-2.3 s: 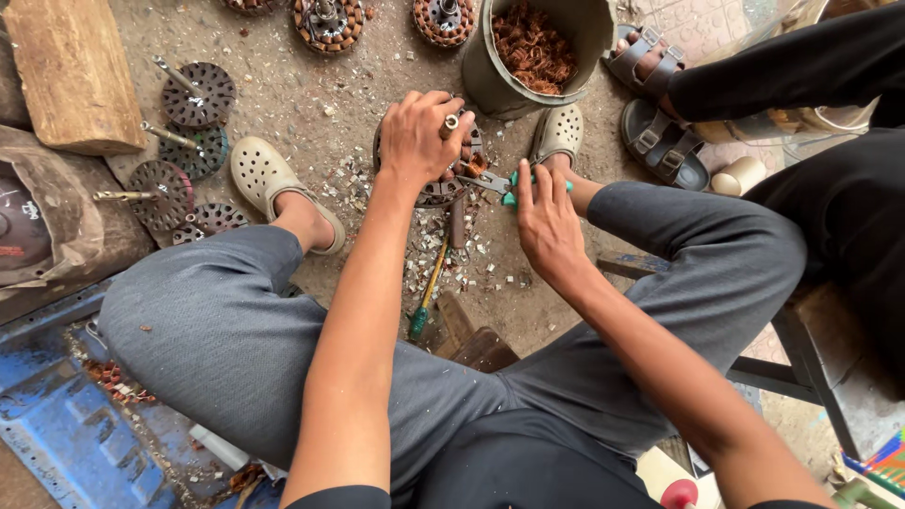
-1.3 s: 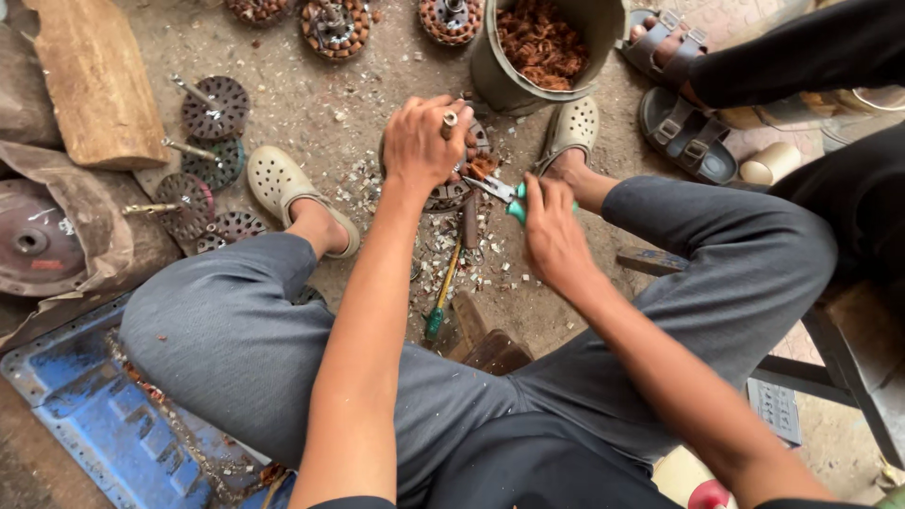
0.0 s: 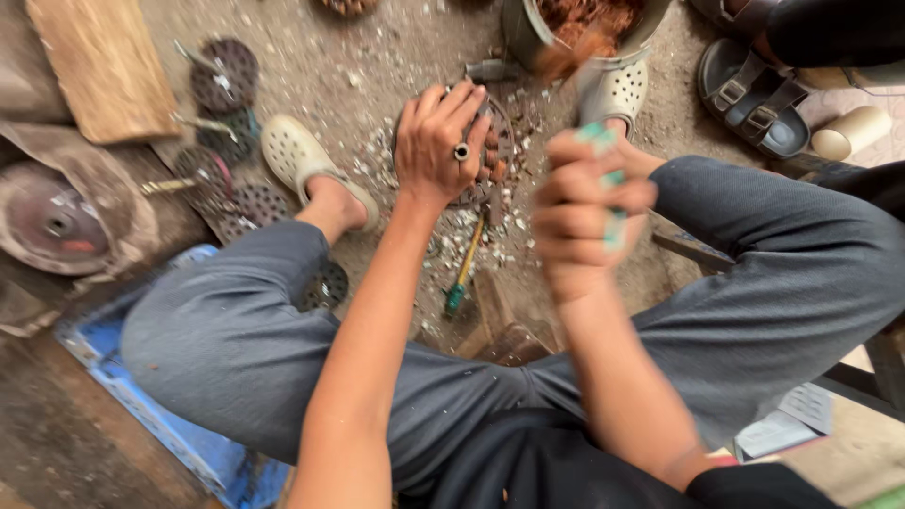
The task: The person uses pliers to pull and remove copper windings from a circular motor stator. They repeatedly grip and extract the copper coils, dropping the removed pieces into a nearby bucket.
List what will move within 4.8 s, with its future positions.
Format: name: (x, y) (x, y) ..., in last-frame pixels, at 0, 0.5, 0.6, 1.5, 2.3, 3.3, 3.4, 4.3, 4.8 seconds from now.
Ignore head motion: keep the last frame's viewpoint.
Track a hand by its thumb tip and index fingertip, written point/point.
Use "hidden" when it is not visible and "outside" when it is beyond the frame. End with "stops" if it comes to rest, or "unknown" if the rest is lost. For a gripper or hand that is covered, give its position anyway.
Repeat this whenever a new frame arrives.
green-handled pliers: (597, 134) (552, 236) (574, 208) (553, 217) (552, 211) (540, 215) (552, 194) (545, 204) (548, 193)
copper wire coil: (568, 57) (558, 182) (590, 147) hidden hidden hidden hidden hidden hidden
right hand: (631, 205)/(607, 177) (544, 268)/(531, 254) (566, 252)/(554, 227) (552, 247)/(541, 217) (544, 239)/(539, 206) (536, 232)/(529, 214) (553, 221)/(551, 211) (549, 213)/(542, 189) (565, 213)/(570, 213)

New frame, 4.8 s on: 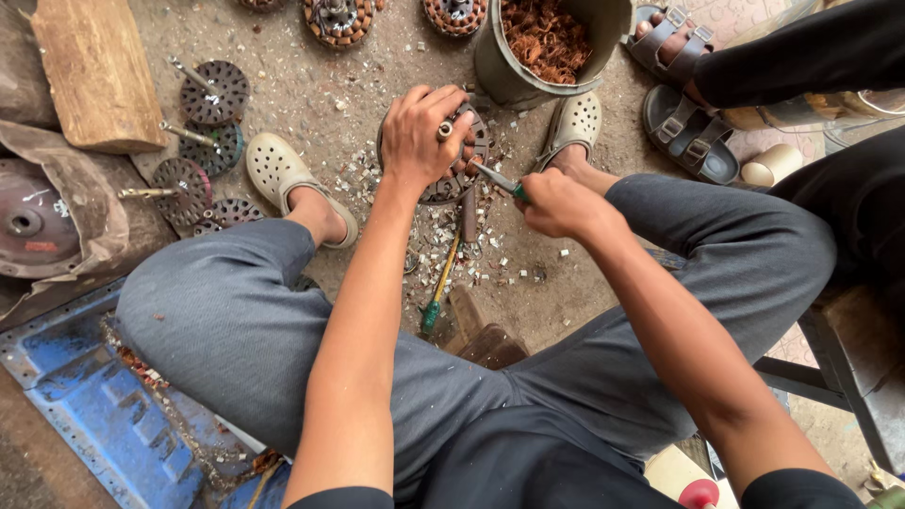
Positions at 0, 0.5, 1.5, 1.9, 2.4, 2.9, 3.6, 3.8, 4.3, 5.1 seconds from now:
green-handled pliers: (515, 188) (500, 197) (516, 198) (516, 197) (503, 220) (502, 225) (473, 224) (478, 228) (479, 228) (494, 205)
round motor stator with shaft: (434, 153) (430, 151) (437, 157) (435, 146) (449, 153) (450, 167) (423, 145) (425, 139) (427, 150) (425, 156)
copper wire coil: (472, 165) (471, 165) (479, 165) (471, 159) hidden hidden (451, 170) (458, 174) (451, 191) (451, 190)
left hand: (467, 114)/(461, 98) (470, 119)/(462, 95) (460, 123)/(463, 100) (461, 118)/(459, 94) (468, 126)/(478, 107) (459, 140)/(471, 113) (444, 136)/(452, 118) (444, 130)/(455, 110) (450, 126)/(458, 112) (436, 124)/(446, 104)
right hand: (531, 205)/(535, 206) (496, 207)/(491, 186) (530, 227)/(533, 196) (526, 235)/(536, 212) (560, 187)/(512, 180) (519, 229)/(499, 250) (483, 231)/(482, 246) (477, 246)/(486, 252) (485, 244)/(492, 240) (510, 223)/(517, 206)

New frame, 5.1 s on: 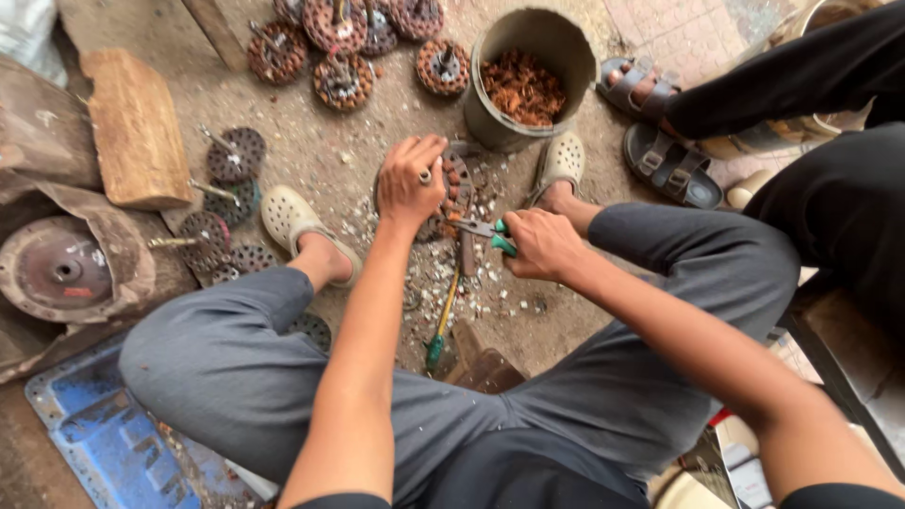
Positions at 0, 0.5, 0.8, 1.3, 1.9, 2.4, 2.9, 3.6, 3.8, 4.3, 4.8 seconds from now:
green-handled pliers: (495, 233) (486, 242) (492, 243) (497, 229) (492, 241) (498, 238) (498, 241) (498, 234) (505, 225) (500, 227) (500, 304)
copper wire coil: (452, 222) (450, 225) (451, 218) (451, 213) (450, 221) (452, 218) (451, 225) (451, 218) (452, 219) (452, 224) (446, 291)
right hand: (511, 250)/(517, 233) (501, 261)/(490, 223) (503, 266)/(480, 256) (522, 218)/(472, 244) (511, 263)/(489, 221) (514, 247)/(475, 251) (518, 257)/(495, 231) (522, 248)/(478, 250) (525, 234)/(492, 242) (526, 240)/(511, 222) (524, 319)/(506, 298)

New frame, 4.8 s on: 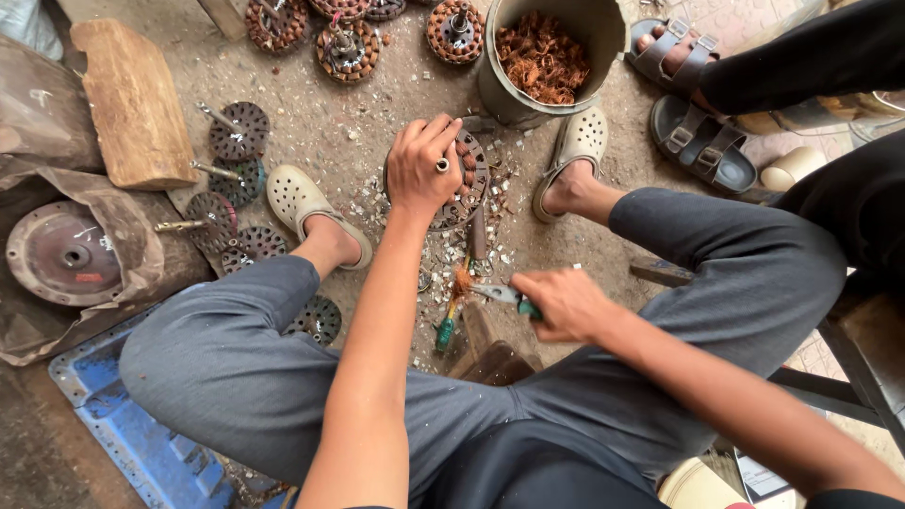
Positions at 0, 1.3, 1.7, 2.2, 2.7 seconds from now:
green-handled pliers: (518, 298) (498, 244) (523, 226) (509, 228) (488, 244)
round motor stator with shaft: (438, 178) (450, 177) (433, 216) (462, 220) (462, 220)
left hand: (449, 145)/(457, 122) (446, 141)/(455, 118) (449, 183)/(430, 110) (376, 175)/(353, 121) (397, 152)/(391, 110)
right hand: (543, 315)/(525, 292) (500, 252)/(495, 256) (521, 244)/(515, 241) (510, 238)/(510, 217) (486, 263)/(500, 239)

